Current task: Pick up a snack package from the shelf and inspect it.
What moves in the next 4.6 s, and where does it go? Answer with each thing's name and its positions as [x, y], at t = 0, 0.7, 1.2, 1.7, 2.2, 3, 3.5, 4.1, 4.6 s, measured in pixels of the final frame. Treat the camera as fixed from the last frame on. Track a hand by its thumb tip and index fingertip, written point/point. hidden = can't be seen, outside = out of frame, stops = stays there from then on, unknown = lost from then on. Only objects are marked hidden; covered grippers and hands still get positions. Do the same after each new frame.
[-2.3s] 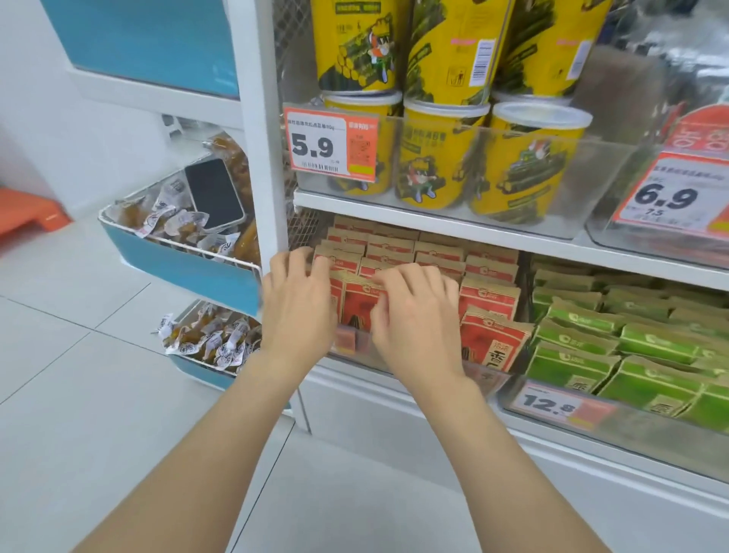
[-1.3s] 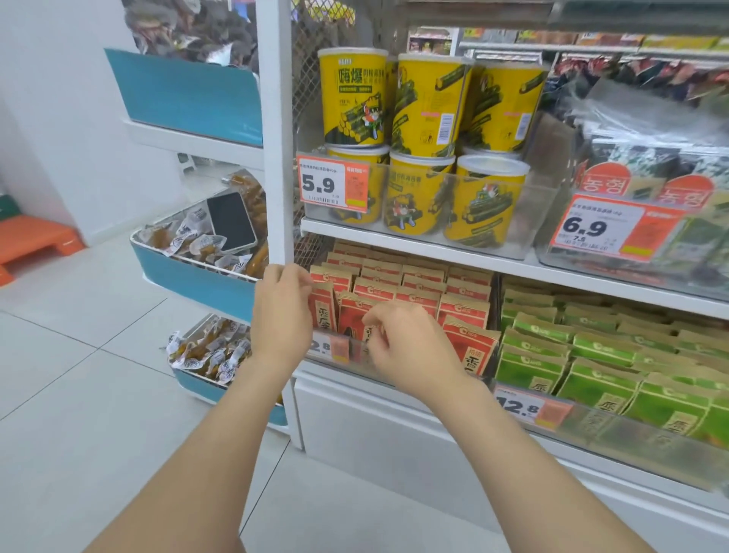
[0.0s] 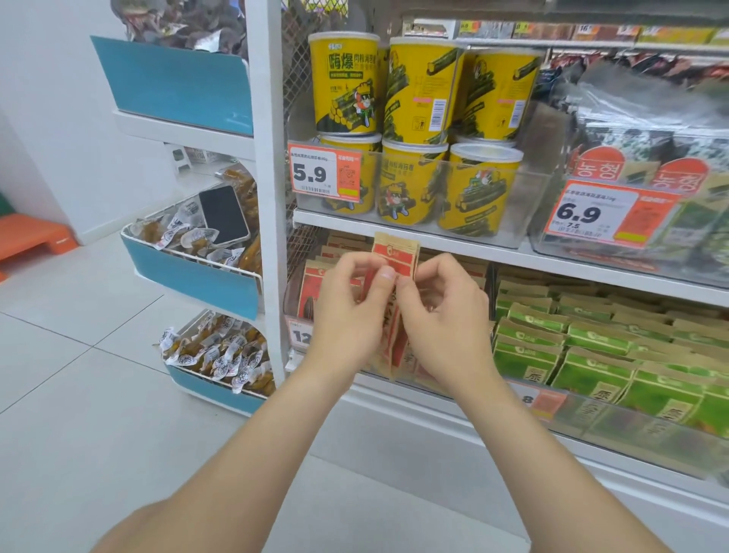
red sunflower seed packet: [390, 299] [430, 316] [423, 299] [415, 303] [405, 245] [411, 260] [404, 294] [410, 339] [413, 340]
left hand: [383, 269]/[385, 267] [421, 267]/[433, 277] [414, 251]/[431, 263] [417, 276]/[411, 286] [408, 273]/[401, 293] [406, 317]/[394, 302] [388, 287]/[412, 278] [417, 298]/[405, 289] [396, 296]/[400, 308]
right hand: [402, 278]/[408, 290] [440, 281]/[438, 284] [424, 297]/[435, 288] [426, 293]/[420, 278] [419, 278]/[425, 298] [420, 283]/[426, 308] [388, 313]/[423, 254] [426, 295]/[420, 304] [425, 293]/[427, 317]

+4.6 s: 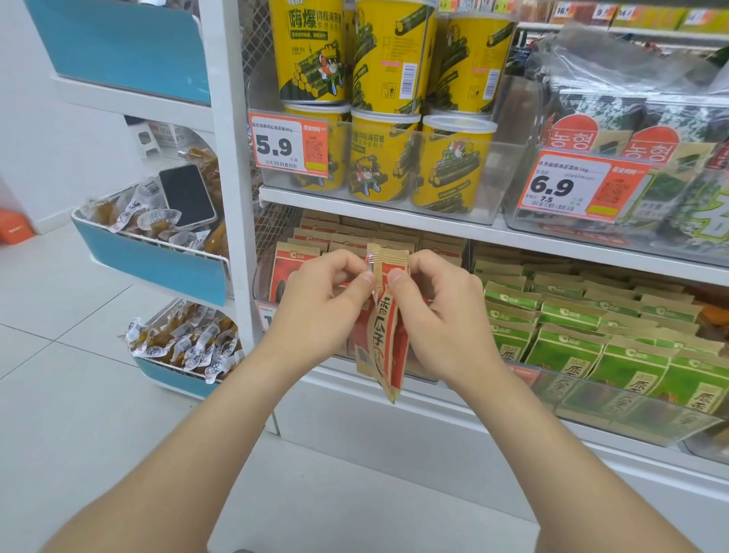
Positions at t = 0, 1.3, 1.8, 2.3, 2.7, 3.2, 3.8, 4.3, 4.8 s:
red sunflower seed packet: [385, 319] [375, 285] [376, 264] [379, 261] [381, 257] [361, 270] [382, 307] [382, 296] [363, 235]
left hand: [368, 274]/[371, 287] [364, 275]/[362, 288] [375, 279]/[361, 257] [358, 292]/[370, 250] [360, 285]/[371, 242] [375, 258]/[357, 262] [390, 283]/[393, 292] [383, 269]/[391, 279] [373, 259]/[366, 269]
right hand: [397, 271]/[399, 295] [384, 289]/[374, 276] [387, 289]/[391, 256] [394, 281]/[397, 259] [400, 272]/[393, 254] [354, 319]/[377, 266] [412, 266]/[404, 271] [394, 272]/[395, 271] [380, 279]/[385, 290]

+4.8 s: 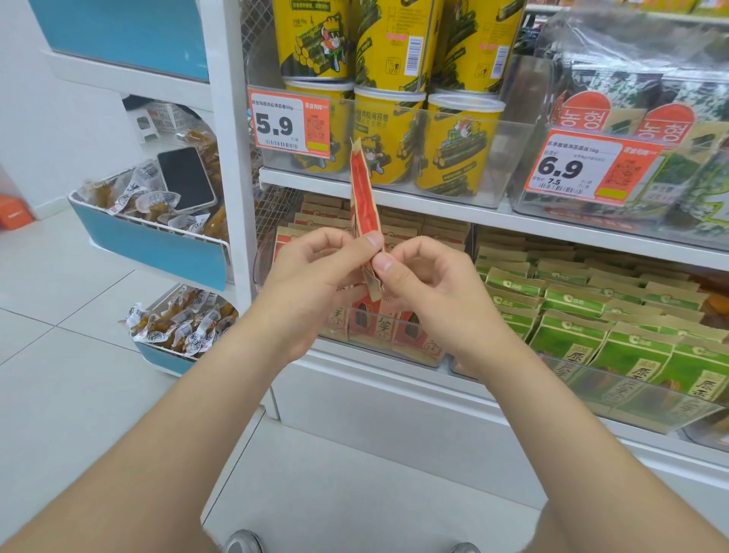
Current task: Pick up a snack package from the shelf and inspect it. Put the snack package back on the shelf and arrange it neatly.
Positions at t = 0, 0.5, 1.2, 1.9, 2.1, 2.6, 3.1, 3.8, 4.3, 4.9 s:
red sunflower seed packet: [366, 217] [374, 207] [372, 209] [323, 242] [294, 245] [265, 269] [284, 277] [277, 276] [258, 320] [251, 313]
clear plastic bin of red packets: [362, 290] [362, 290] [362, 290] [362, 290] [362, 290] [362, 290] [362, 284] [365, 291] [355, 312] [353, 310]
left hand: [376, 241]/[369, 252] [372, 257]/[374, 273] [372, 273]/[359, 279] [304, 245]/[317, 239] [268, 246]/[263, 226] [249, 278]/[253, 221] [270, 280]/[289, 239] [263, 271]/[290, 236] [259, 301]/[274, 294] [255, 260]/[260, 241]
right hand: [382, 262]/[387, 273] [390, 259]/[390, 278] [381, 266]/[383, 282] [337, 252]/[359, 202] [318, 243]/[328, 230] [299, 270]/[301, 253] [352, 297]/[342, 297] [369, 311]/[347, 316] [359, 347]/[337, 355] [310, 255]/[308, 248]

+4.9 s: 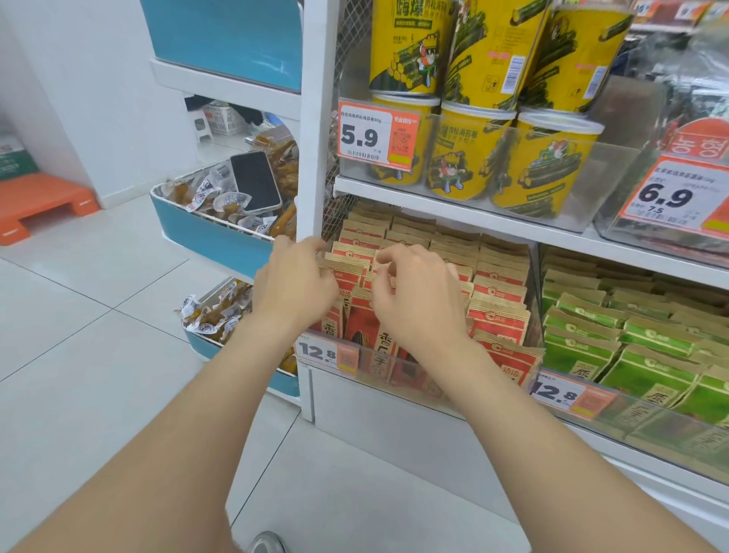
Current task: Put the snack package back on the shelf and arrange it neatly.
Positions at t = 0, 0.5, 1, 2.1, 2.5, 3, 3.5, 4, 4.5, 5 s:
red sunflower seed packet: [343, 283] [334, 273] [359, 211] [495, 297] [507, 298] [500, 297] [437, 240] [496, 210] [479, 223] [463, 239]
left hand: [326, 266]/[329, 247] [314, 238]/[319, 235] [305, 177]/[313, 171] [515, 255]/[505, 257] [538, 235]/[519, 256] [501, 236]/[521, 257] [424, 205]/[424, 215] [484, 263]/[482, 283] [462, 273]/[451, 277] [467, 247]/[448, 254]
right hand: [383, 266]/[379, 258] [365, 272]/[369, 294] [395, 251]/[411, 229] [516, 230]/[495, 242] [528, 234]/[496, 244] [524, 230]/[496, 241] [437, 276]/[449, 243] [504, 232]/[475, 260] [485, 238]/[479, 283] [448, 274]/[471, 307]

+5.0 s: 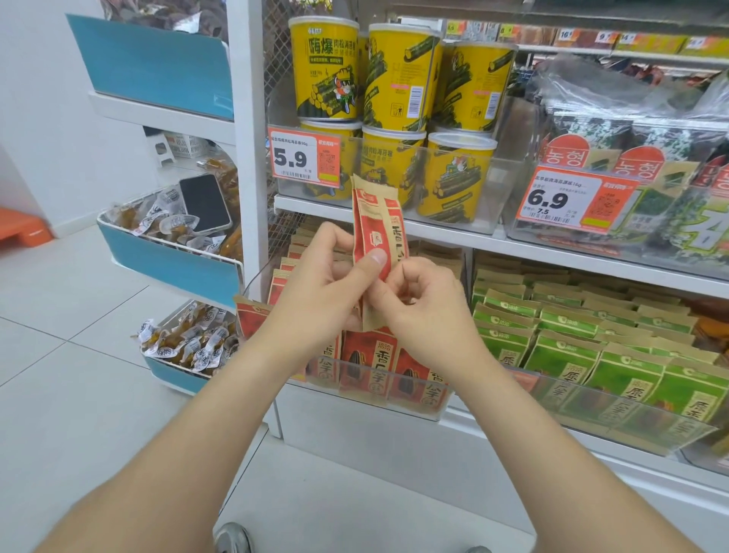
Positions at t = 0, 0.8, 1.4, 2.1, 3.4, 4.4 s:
red sunflower seed packet: [377, 245] [389, 283] [390, 313] [392, 302] [393, 211] [398, 236]
left hand: [377, 252]/[366, 260] [371, 255]/[372, 239] [378, 255]/[375, 278] [385, 251]/[395, 263] [386, 221]/[387, 244] [380, 249]/[402, 243]
right hand: [366, 277]/[389, 306] [395, 266]/[399, 251] [404, 262]/[410, 294] [398, 253]/[396, 255] [397, 246]/[413, 269] [355, 288]/[408, 276]

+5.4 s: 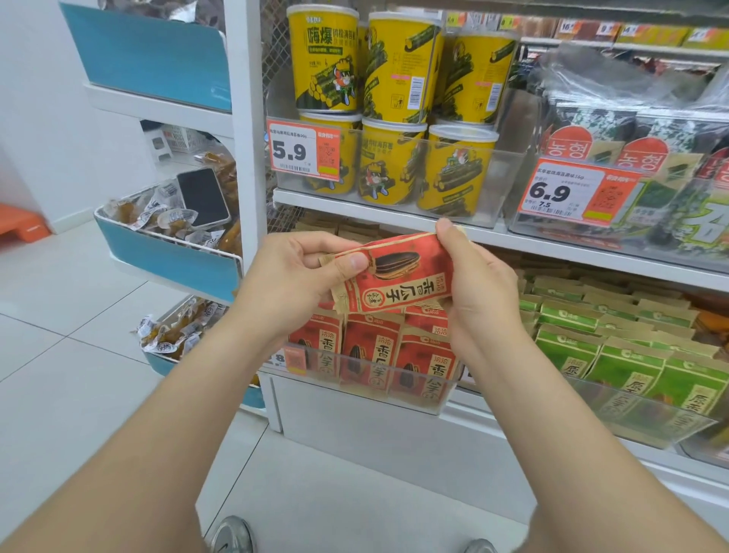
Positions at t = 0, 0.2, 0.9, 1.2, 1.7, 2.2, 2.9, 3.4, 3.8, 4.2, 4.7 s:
red sunflower seed packet: [393, 274] [372, 247] [272, 277] [267, 292] hidden hidden hidden hidden hidden hidden hidden
red sunflower seed packet: [289, 283] [289, 283] [289, 283] [289, 283] [289, 283] [283, 281] [298, 211] [377, 220] [399, 280] [393, 281] [399, 265]
left hand: [360, 259]/[361, 253] [327, 237]/[330, 229] [253, 285]/[257, 275] [234, 256]/[264, 246] [267, 252]/[272, 244] [273, 291]/[288, 276] [267, 184]/[288, 184] [367, 208]/[359, 216] [386, 236]/[389, 258] [376, 232]/[372, 259] [379, 229]/[383, 245]
right hand: [437, 222]/[436, 253] [395, 238]/[397, 235] [282, 257]/[274, 258] [284, 285]/[278, 306] [327, 276]/[323, 282] [327, 286]/[333, 290] [327, 258]/[334, 211] [368, 254]/[366, 211] [396, 230]/[386, 238] [394, 235]/[391, 242] [390, 246]/[395, 253]

